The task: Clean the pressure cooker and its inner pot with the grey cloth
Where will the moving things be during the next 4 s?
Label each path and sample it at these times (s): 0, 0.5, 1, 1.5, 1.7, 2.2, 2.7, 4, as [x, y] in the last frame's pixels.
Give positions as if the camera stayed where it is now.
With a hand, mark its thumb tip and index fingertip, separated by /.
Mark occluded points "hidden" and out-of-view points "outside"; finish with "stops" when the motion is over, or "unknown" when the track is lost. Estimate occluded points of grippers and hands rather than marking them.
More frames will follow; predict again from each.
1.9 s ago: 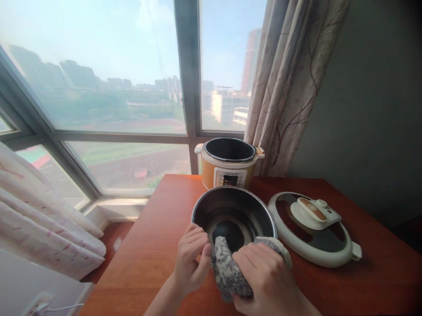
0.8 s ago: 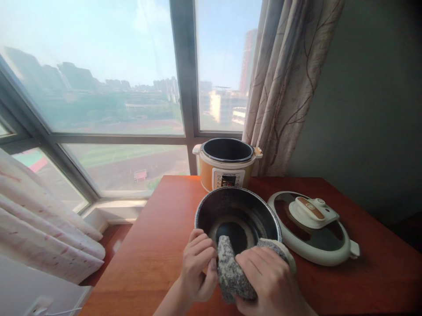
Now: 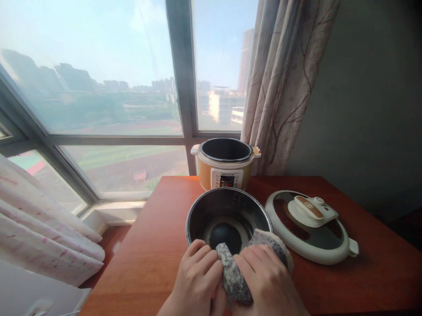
grey cloth: [251, 266] [247, 267] [257, 262] [252, 265] [250, 266] [259, 256] [250, 263] [251, 264]
left hand: [219, 277]/[218, 289] [215, 266]/[214, 283] [194, 242]/[192, 261] [214, 271]/[221, 281] [213, 266]/[215, 283] [196, 247]/[194, 265] [231, 292]/[231, 283] [217, 263]/[223, 275]
right hand: [236, 282]/[235, 271] [236, 287]/[228, 265] [266, 279]/[254, 262] [236, 284]/[231, 259] [238, 285]/[232, 263] [274, 275]/[255, 257] [252, 286]/[240, 261] [240, 278]/[237, 261]

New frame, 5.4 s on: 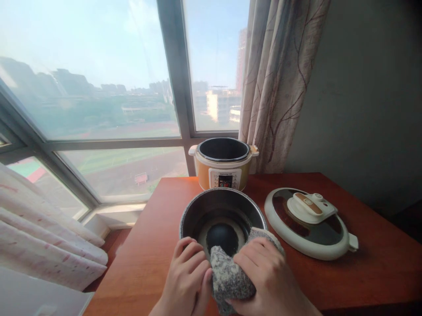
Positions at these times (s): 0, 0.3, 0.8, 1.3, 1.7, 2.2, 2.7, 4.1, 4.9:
grey cloth: [242, 269] [242, 269] [255, 249] [258, 244] [260, 247] [264, 239] [232, 233] [251, 241] [255, 242]
left hand: [205, 269]/[208, 284] [205, 267]/[205, 286] [204, 262]/[199, 279] [203, 261]/[200, 278] [203, 260]/[199, 279] [239, 237]/[240, 216] [247, 221]/[249, 218] [263, 252]/[263, 234] [241, 260]/[252, 256]
right hand: [229, 290]/[239, 276] [229, 292]/[228, 272] [275, 263]/[252, 249] [282, 250]/[282, 225] [280, 242]/[272, 238] [272, 216]/[268, 201] [236, 221]/[241, 189] [264, 233]/[263, 221] [267, 232]/[266, 219]

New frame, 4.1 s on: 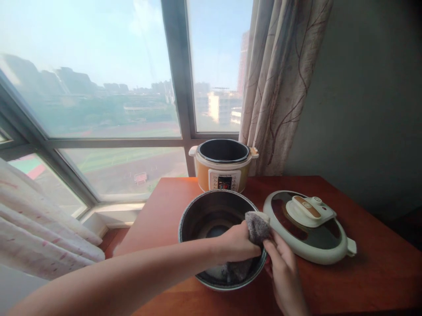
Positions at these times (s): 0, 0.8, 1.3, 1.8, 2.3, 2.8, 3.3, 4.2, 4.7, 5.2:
black inner pot: [223, 240] [225, 239] [225, 242] [225, 246] [223, 237] [224, 241] [222, 248] [224, 251] [224, 252] [225, 257]
grey cloth: [249, 243] [253, 244] [229, 270] [242, 244] [256, 235] [221, 272] [251, 248] [228, 286] [237, 279] [245, 250]
left hand: [260, 254]/[261, 236] [239, 261]/[250, 258] [212, 270]/[219, 272] [249, 234]/[248, 228] [246, 258]/[257, 242] [198, 265]/[216, 276] [245, 269]/[250, 256] [204, 276]/[235, 286] [218, 288]/[226, 284] [243, 250]/[244, 243]
right hand: [262, 235]/[261, 223] [265, 234]/[265, 221] [264, 227]/[264, 217] [264, 227]/[266, 217] [264, 231]/[267, 219] [263, 228]/[266, 219] [265, 227]/[266, 219] [265, 225]/[270, 216] [266, 236]/[264, 224] [268, 239]/[269, 226]

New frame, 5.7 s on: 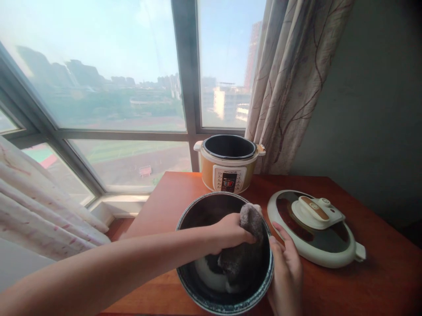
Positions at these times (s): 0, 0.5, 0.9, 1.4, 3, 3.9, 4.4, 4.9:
black inner pot: [225, 252] [228, 254] [225, 240] [226, 238] [225, 236] stops
grey cloth: [245, 246] [231, 292] [217, 245] [238, 239] [232, 240] [221, 239] [237, 240] hidden
left hand: [254, 245]/[255, 234] [211, 279]/[240, 291] [202, 251]/[213, 250] [227, 253]/[237, 247] [234, 247]/[236, 241] [207, 236]/[210, 240] [239, 244]/[241, 235] unknown
right hand: [272, 237]/[274, 225] [272, 230]/[273, 224] [265, 218]/[267, 215] [267, 217]/[266, 213] [264, 226]/[265, 216] stops

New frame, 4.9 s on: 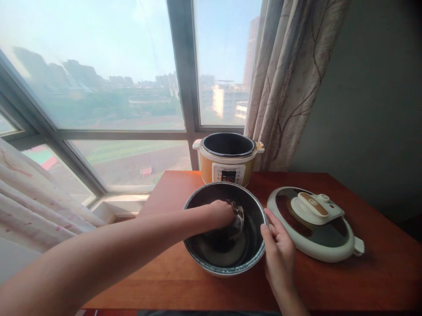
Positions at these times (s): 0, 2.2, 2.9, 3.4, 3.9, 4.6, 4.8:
grey cloth: hidden hidden [229, 237] [248, 223] [249, 225] [251, 228] [234, 248]
right hand: [263, 223]/[264, 211] [266, 212]/[268, 206] [261, 231]/[266, 216] [261, 229]/[266, 216] [266, 222]/[270, 211] [271, 222]/[271, 212] [271, 220]/[271, 210]

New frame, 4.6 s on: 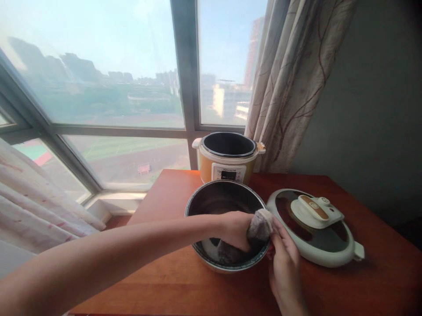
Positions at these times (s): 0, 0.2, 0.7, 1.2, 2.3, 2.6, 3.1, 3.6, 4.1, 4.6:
black inner pot: [228, 226] [228, 228] [225, 231] [225, 230] [229, 234] [229, 233] [229, 234] [225, 246] [225, 246] [229, 252]
grey cloth: [251, 232] [233, 252] [231, 250] [246, 230] [246, 250] [247, 236] [221, 259] [234, 266] [247, 236] hidden
left hand: [248, 252]/[259, 236] [219, 246]/[227, 253] [219, 257]/[226, 256] [256, 232]/[257, 221] [236, 258]/[242, 252] [258, 252]/[260, 233] [205, 253]/[208, 261] [224, 276]/[230, 270] [254, 240]/[256, 224] unknown
right hand: [271, 226]/[271, 215] [272, 224]/[271, 213] [272, 233]/[272, 220] [264, 238]/[268, 222] [268, 237]/[275, 222] [268, 236]/[277, 220] [268, 232]/[279, 215] [266, 227]/[273, 212] [269, 226]/[272, 212] [271, 224]/[275, 211]

